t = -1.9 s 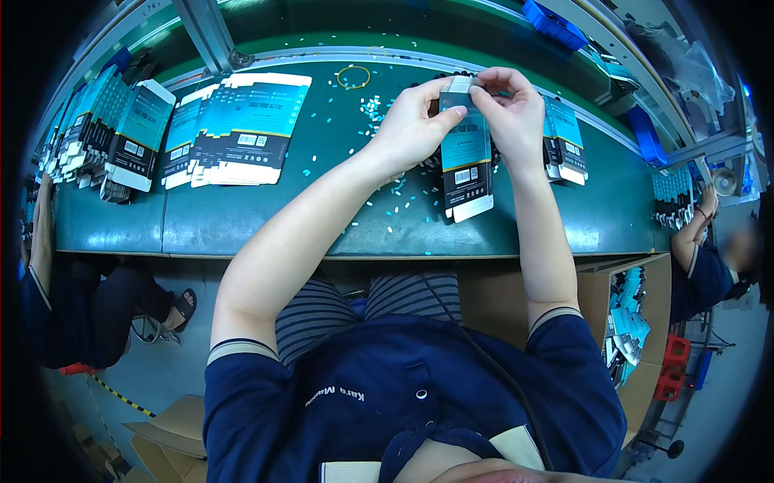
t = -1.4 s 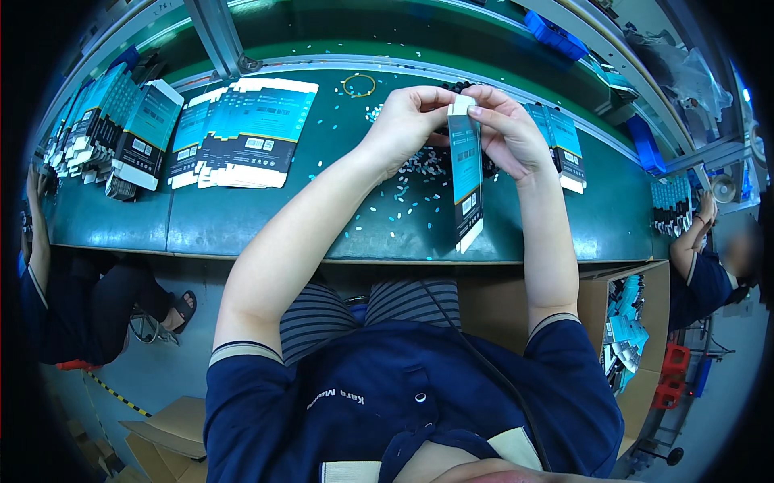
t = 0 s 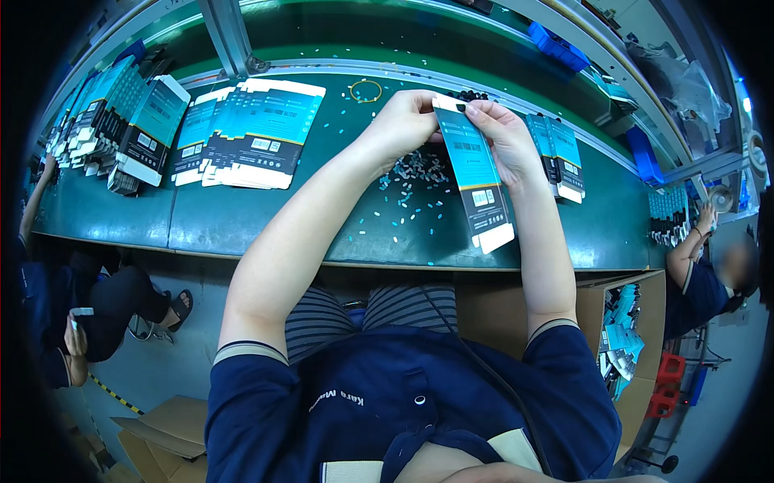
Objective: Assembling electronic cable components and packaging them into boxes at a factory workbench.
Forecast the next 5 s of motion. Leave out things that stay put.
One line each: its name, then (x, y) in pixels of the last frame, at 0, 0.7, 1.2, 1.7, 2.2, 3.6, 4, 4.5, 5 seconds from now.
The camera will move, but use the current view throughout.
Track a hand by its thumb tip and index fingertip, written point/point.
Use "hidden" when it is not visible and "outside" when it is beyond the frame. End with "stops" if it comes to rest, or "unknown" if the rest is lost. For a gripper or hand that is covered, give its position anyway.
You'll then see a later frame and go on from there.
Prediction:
teal and black flat carton: (474, 175) (476, 170) (305, 128) (421, 172) (433, 118) (437, 144) (441, 146) (447, 155) (518, 105)
left hand: (453, 111)/(459, 114) (450, 104)/(458, 111) (355, 50)/(366, 41) (421, 69)/(428, 85) (389, 44)/(397, 64) (420, 74)/(419, 80) (422, 72)/(425, 77) (430, 85)/(415, 87) (376, 41)/(363, 51)
right hand: (471, 108)/(465, 108) (458, 108)/(451, 115) (633, 123)/(620, 109) (475, 83)/(461, 83) (452, 97)/(435, 103) (465, 84)/(461, 80) (472, 80)/(458, 79) (466, 87)/(472, 97) (536, 100)/(521, 88)

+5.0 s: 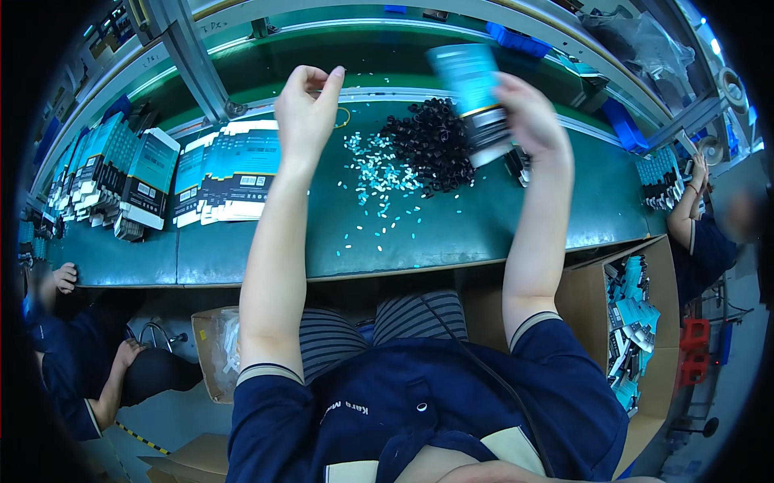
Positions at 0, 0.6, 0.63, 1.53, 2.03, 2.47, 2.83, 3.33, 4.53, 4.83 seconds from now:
teal and black flat carton: (474, 103) (528, 134) (528, 134) (523, 135) (530, 134) (543, 138) stops
teal and black flat carton: (252, 167) (252, 167) (252, 167) (252, 167) (252, 167) (252, 167) (275, 170) (303, 132) (404, 163) (404, 178)
stack of teal cartons: (520, 164) (516, 146) (516, 147) (521, 146) (529, 146) (540, 145) stops
left hand: (333, 71)/(325, 82) (325, 84)/(305, 86) (327, 83)/(307, 86) (339, 86)/(322, 90) (336, 84)/(320, 88) (307, 153)/(272, 137) (296, 150)/(262, 126) (312, 85)/(300, 67) (425, 122)/(430, 105) (416, 102)/(431, 109)
right hand: (493, 94)/(478, 86) (510, 134)/(546, 111) (510, 138)/(544, 110) (516, 153)/(528, 100) (526, 155)/(537, 104) (489, 132)/(488, 119) (483, 133)/(481, 126) (462, 107)/(461, 100) (431, 109)/(430, 89) (442, 113)/(432, 97)

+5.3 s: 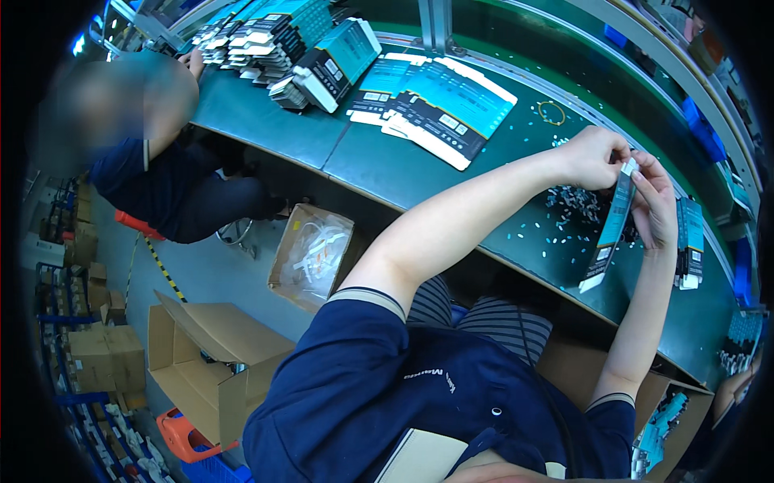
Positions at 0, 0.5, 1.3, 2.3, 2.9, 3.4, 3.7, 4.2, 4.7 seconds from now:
teal and black flat carton: (611, 226) (612, 191) (607, 122) (605, 159) (609, 177) (603, 184) (607, 181) (621, 197) (711, 223)
left hand: (626, 176)/(621, 168) (634, 146)/(632, 160) (620, 89)/(630, 112) (610, 96)/(614, 80) (616, 117)/(609, 124) (615, 124)/(610, 122) (610, 123)/(604, 117) (621, 130)/(604, 123) (539, 85)/(516, 62)
right hand: (635, 171)/(632, 157) (653, 163)/(650, 145) (627, 161)/(604, 168) (638, 129)/(648, 109) (650, 143)/(638, 145) (644, 145)/(638, 138) (636, 140)/(640, 143) (637, 136)/(634, 146) (720, 194)/(718, 201)

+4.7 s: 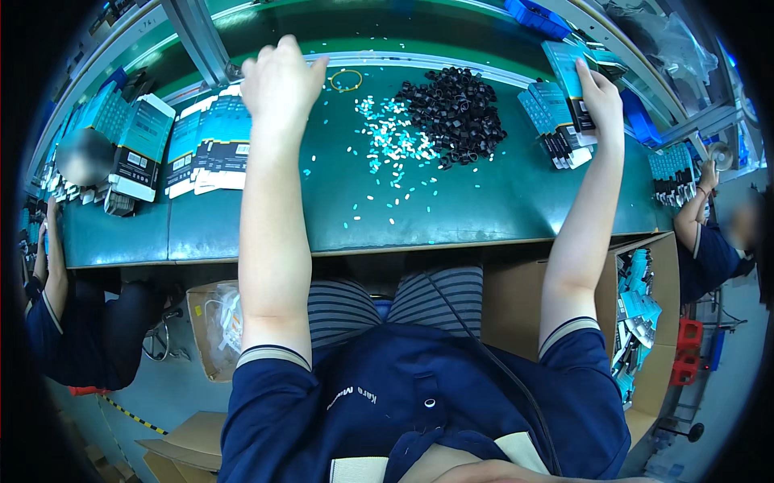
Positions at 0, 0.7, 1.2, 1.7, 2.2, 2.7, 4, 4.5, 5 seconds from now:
teal and black flat carton: (573, 92) (561, 113) stops
teal and black flat carton: (239, 136) (278, 124) (292, 113) (406, 114) (420, 111) (421, 118) (433, 124) (427, 129) (444, 145)
left hand: (320, 61)/(289, 52) (294, 123)/(256, 86) (291, 69)/(277, 43) (417, 61)/(415, 56) (426, 61)/(432, 57) (436, 66)/(443, 59) (447, 76)/(448, 51) (424, 56)/(437, 62) (437, 79)/(436, 79)
right hand: (572, 62)/(574, 70) (490, 84)/(483, 75) (487, 81)/(490, 77) (459, 48)/(457, 35) (453, 53)/(445, 44) (452, 52)/(451, 34) (456, 56)/(461, 41) (453, 59)/(436, 48) (446, 73)/(430, 62)

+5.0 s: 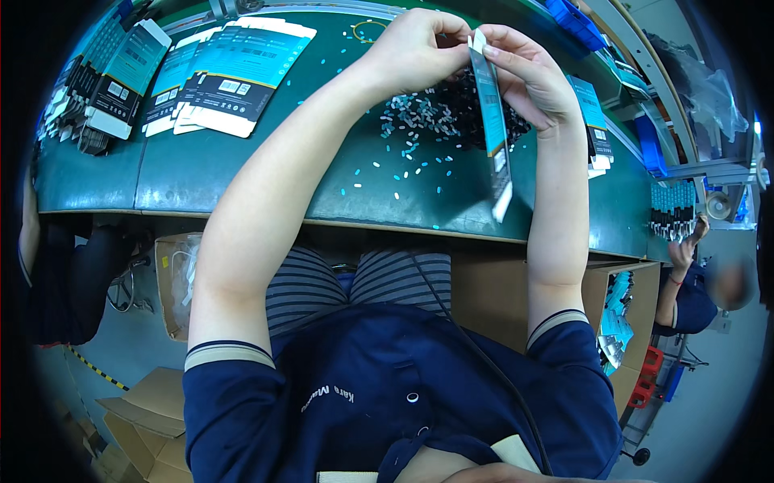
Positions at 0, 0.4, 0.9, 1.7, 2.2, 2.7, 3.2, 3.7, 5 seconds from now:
teal and black flat carton: (491, 124) (471, 115) (507, 103) (454, 34) (425, 20) (454, 68) (453, 93) (450, 101) (573, 119)
stack of teal cartons: (591, 130) (591, 130) (591, 130) (591, 130) (591, 130) (591, 130) (591, 130) (591, 130) (575, 139)
left hand: (479, 52)/(476, 52) (457, 33)/(447, 46) (446, 20)/(431, 26) outside outside (438, 6)/(429, 5) (440, 6)/(432, 10) (448, 23)/(424, 24) outside
right hand: (492, 49)/(476, 33) (499, 38)/(480, 28) (515, 22)/(501, 14) (475, 34)/(461, 45) (460, 29)/(446, 42) (487, 17)/(483, 9) (493, 22)/(482, 18) (486, 36)/(484, 46) (571, 106)/(566, 106)

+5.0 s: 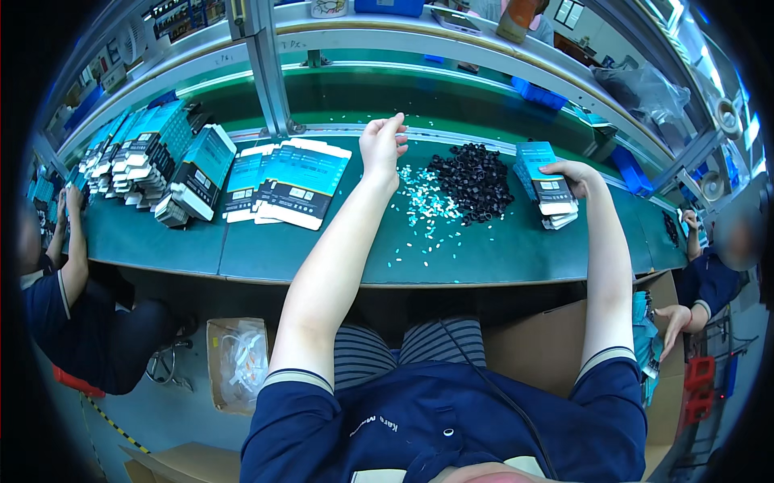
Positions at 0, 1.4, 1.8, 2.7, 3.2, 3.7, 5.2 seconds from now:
teal and black flat carton: (306, 182) (306, 182) (306, 182) (322, 184) (390, 150) (461, 192) (479, 181)
left hand: (402, 115)/(396, 121) (378, 93)/(378, 100) (366, 116)/(343, 110) (338, 172)/(307, 143) (369, 110)/(361, 99) (431, 143)/(433, 140) (439, 129)/(445, 132)
right hand: (541, 169)/(540, 170) (673, 422)/(686, 427) (691, 325)/(708, 319) (491, 151)/(494, 151) (452, 117)/(451, 110) (445, 135)/(441, 130) (454, 122)/(452, 118)

